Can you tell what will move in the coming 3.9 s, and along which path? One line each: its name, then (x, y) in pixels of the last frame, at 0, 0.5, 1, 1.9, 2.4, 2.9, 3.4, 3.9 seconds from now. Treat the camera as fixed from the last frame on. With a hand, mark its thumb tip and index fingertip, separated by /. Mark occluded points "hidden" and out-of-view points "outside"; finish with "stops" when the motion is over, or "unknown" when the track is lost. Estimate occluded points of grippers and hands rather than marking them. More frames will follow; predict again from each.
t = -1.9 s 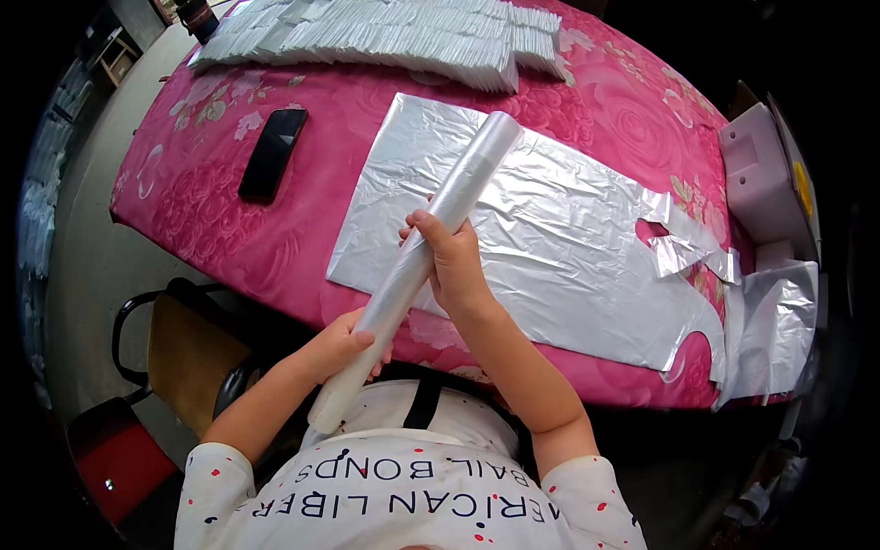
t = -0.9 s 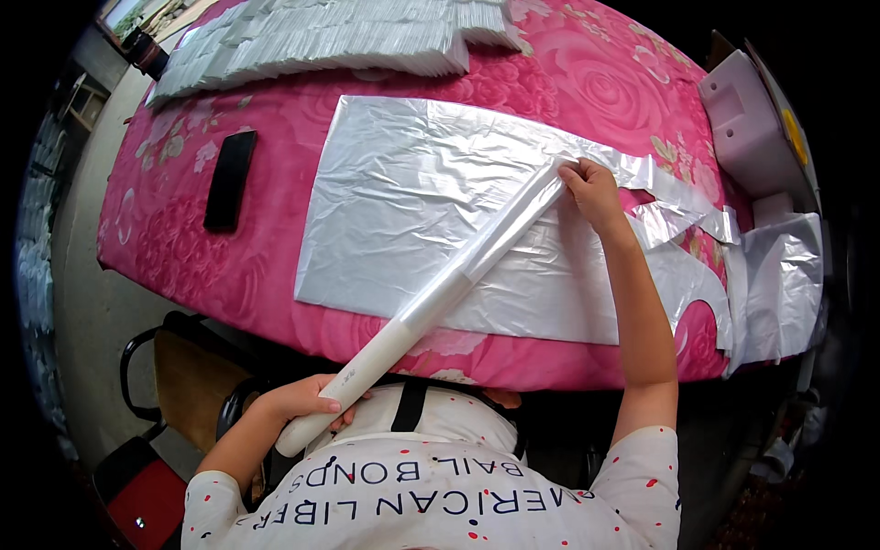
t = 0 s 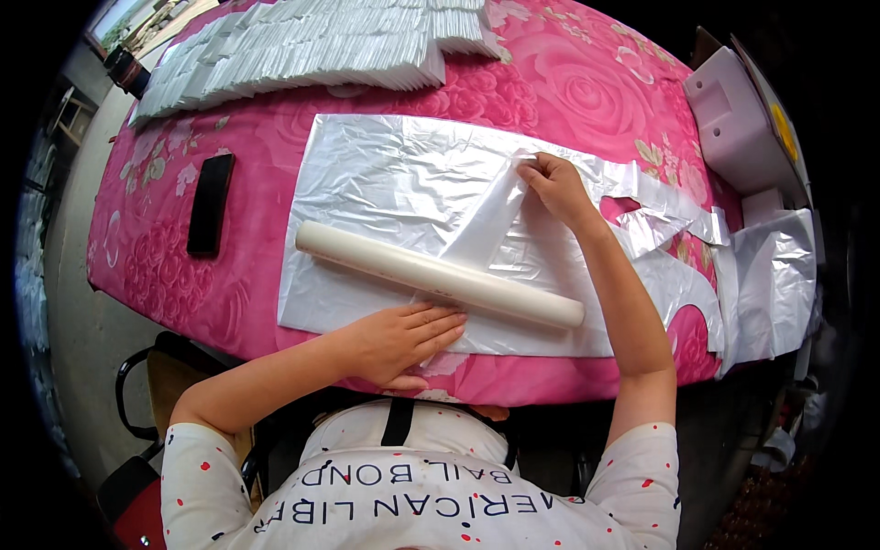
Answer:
white plastic rolling tube: (439, 276) (437, 290) (522, 242) (474, 181) stops
thin white plastic apron: (474, 247) (464, 248) (457, 273) (454, 289) (456, 301) (463, 248) (464, 242) (464, 261)
left hand: (430, 385)/(459, 330) (452, 412)/(466, 346) (440, 399)/(466, 345) (421, 389)/(450, 369) (426, 366)/(451, 306) (450, 315)/(442, 245) (456, 320)/(457, 262) (440, 307)/(459, 277)
right hand: (520, 169)/(522, 174) (470, 318)/(458, 283) (576, 300)/(577, 260) (485, 316)/(452, 297) (479, 332)/(460, 310) (478, 274)/(480, 287) (483, 272)/(496, 227) (491, 282)/(471, 263)

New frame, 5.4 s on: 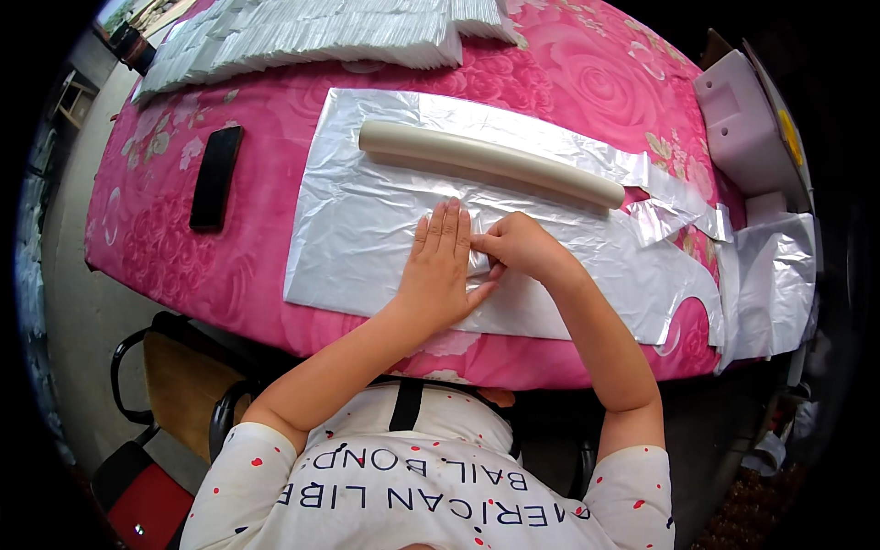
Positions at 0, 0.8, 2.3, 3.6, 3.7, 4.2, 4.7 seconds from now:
white plastic rolling tube: (494, 161) (494, 161) (494, 161) (634, 265) (628, 267) (581, 258) (581, 258)
thin white plastic apron: (474, 245) (462, 237) (539, 88) stops
thin white plastic apron: hidden hidden (482, 231) (477, 218) (472, 216) (480, 224) (501, 227)
stack of flat white plastic aprons: (474, 217) (474, 217) (474, 217) (477, 217) (473, 215) (475, 225) (484, 234)
left hand: (489, 285)/(463, 213) (376, 347)/(387, 322) (369, 355)/(380, 342) (324, 193)/(303, 186) (307, 198)/(290, 194) (263, 191)/(250, 191) (250, 203)/(238, 196)
right hand: (471, 241)/(486, 262) (428, 261)/(434, 204) (536, 147)/(552, 114) (627, 327)/(646, 298) (620, 328)/(640, 299) (647, 218)/(660, 222) (685, 182)/(697, 201)

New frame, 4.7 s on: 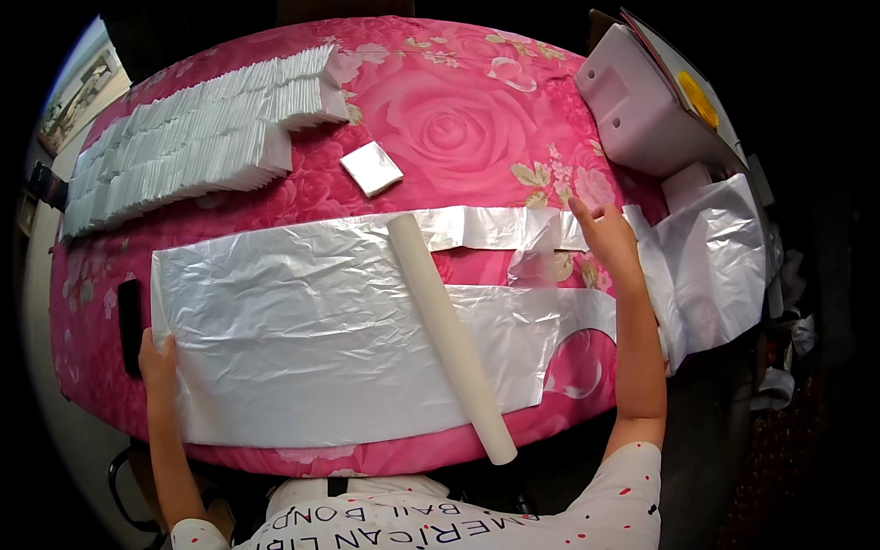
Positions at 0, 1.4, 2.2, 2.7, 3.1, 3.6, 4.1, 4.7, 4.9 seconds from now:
white plastic rolling tube: (451, 338) (451, 338) (451, 338) (451, 338) (444, 344) (242, 369) (474, 319) (610, 314) (500, 346)
thin white plastic apron: (357, 330) (351, 331) (353, 327) (352, 328) (341, 324) stops
left hand: (167, 336)/(157, 330) (162, 336)/(151, 330) (166, 333)/(156, 329) (167, 332)/(158, 326) (217, 362)/(192, 324) (224, 358)/(192, 318) unknown
right hand: (568, 207)/(592, 219) (552, 236)/(560, 213) (484, 232)/(471, 208) (606, 226)/(609, 210) (442, 393)/(459, 326) (247, 406)/(232, 353) (460, 346)/(486, 296) (597, 335)/(625, 298) (502, 383)/(523, 330)

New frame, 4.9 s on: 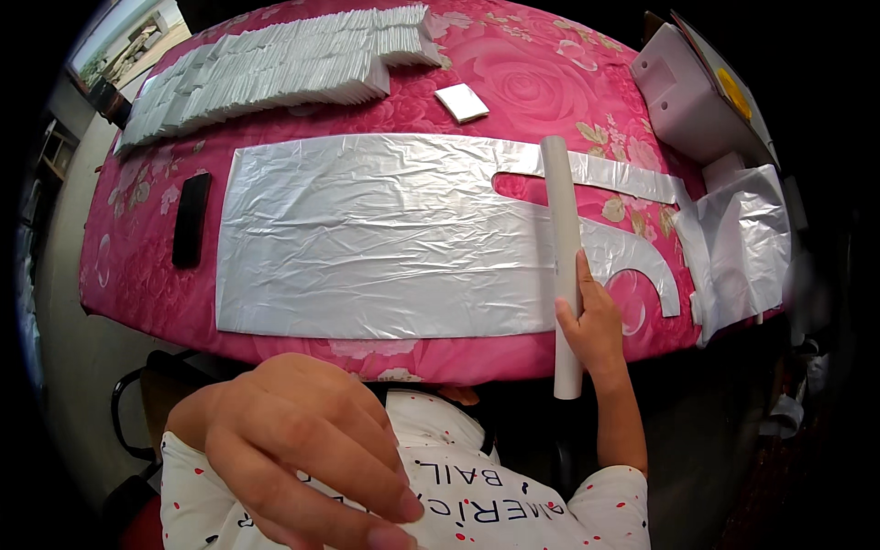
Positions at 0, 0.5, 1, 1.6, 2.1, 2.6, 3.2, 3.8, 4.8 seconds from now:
white plastic rolling tube: (567, 264) (496, 282) (493, 284) (490, 279) (491, 279) (496, 276) (495, 283) (488, 284) (486, 279)
left hand: (316, 527)/(379, 506) outside (508, 333)/(504, 267) (499, 324)/(502, 259) (501, 321)/(505, 258) (463, 283)/(470, 286) (312, 245)/(317, 217) (464, 296)/(467, 248) (468, 297)/(469, 251)
right hand: (565, 303)/(589, 251) (484, 328)/(508, 268) (593, 273)/(607, 246) (664, 289)/(670, 283) (656, 270)/(656, 271) (450, 356)/(458, 326) (486, 380)/(510, 383) (482, 245)/(498, 278) (665, 100)/(656, 82)

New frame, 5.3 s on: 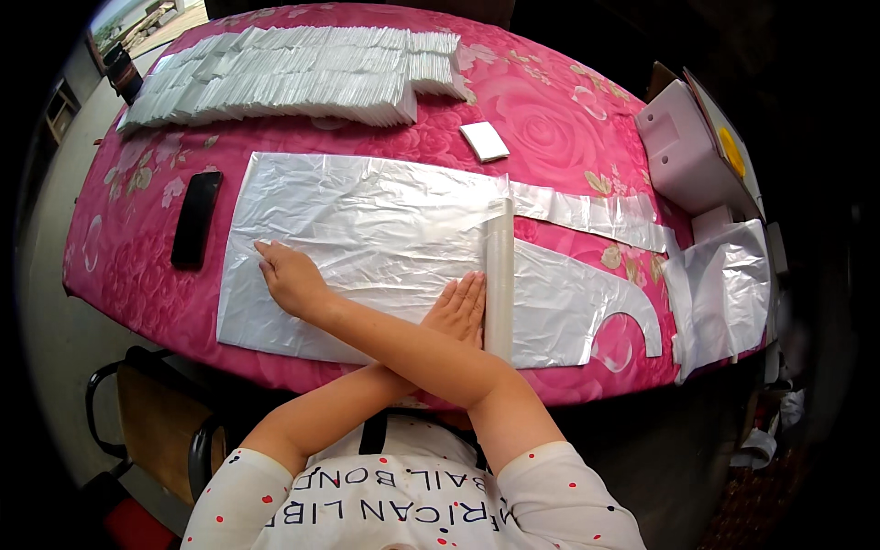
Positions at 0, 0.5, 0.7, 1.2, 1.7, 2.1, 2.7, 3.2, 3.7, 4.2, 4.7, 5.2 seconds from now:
white plastic rolling tube: (499, 313) (496, 321) (493, 321) (424, 314) (295, 305) (249, 291) (336, 274) (338, 347) (338, 355) (330, 401) (383, 346) (410, 316)
thin white plastic apron: (406, 254) (396, 262) (392, 250) (426, 269) (308, 256) (260, 251) (360, 232) (357, 313) (357, 320) (491, 261) (432, 277) (416, 278)
left hand: (477, 330)/(484, 286) (457, 232)/(457, 218) (453, 196)/(469, 214) (310, 218)/(347, 233) (225, 357)/(251, 355) (266, 393)/(240, 364) (307, 362)/(305, 332) (304, 407)/(331, 405) (303, 421)/(333, 416) (295, 452)/(308, 441) (341, 369)/(344, 331) (401, 420)/(414, 358)
right hand: (260, 265)/(258, 242) (497, 332)/(499, 303) (512, 352)/(514, 319) (387, 403)/(360, 348) (311, 288)/(296, 244) (225, 262)/(229, 208) (321, 212)/(337, 199) (442, 219)/(450, 210) (405, 237)/(405, 242) (558, 197)/(557, 202) (489, 194)/(486, 195) (450, 189)/(453, 184)

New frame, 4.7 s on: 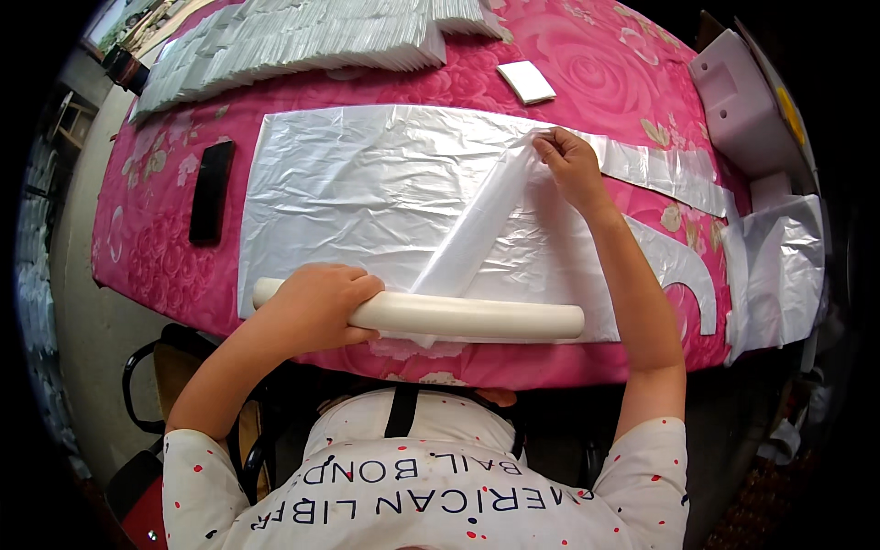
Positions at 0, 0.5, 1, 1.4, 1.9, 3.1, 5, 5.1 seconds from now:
white plastic rolling tube: (419, 313) (449, 281) (461, 293) (465, 292) (465, 292) (471, 272) (468, 154) (468, 154)
thin white plastic apron: (477, 234) (458, 235) (451, 231) (448, 238) (448, 238) (450, 226) (448, 272) (448, 270)
left hand: (371, 343)/(374, 300) (436, 396)/(453, 329) (442, 396)/(459, 348) (283, 282)/(280, 249) (257, 179)/(241, 171) (433, 386)/(458, 324) (426, 371)/(437, 275) (426, 369)/(436, 271)
right hand: (538, 142)/(534, 143) (493, 136)/(496, 130) (489, 325)/(482, 269) (626, 271)/(629, 248) (591, 205)/(601, 207) (502, 295)/(487, 254) (472, 295)/(447, 277) (473, 294)/(449, 276)

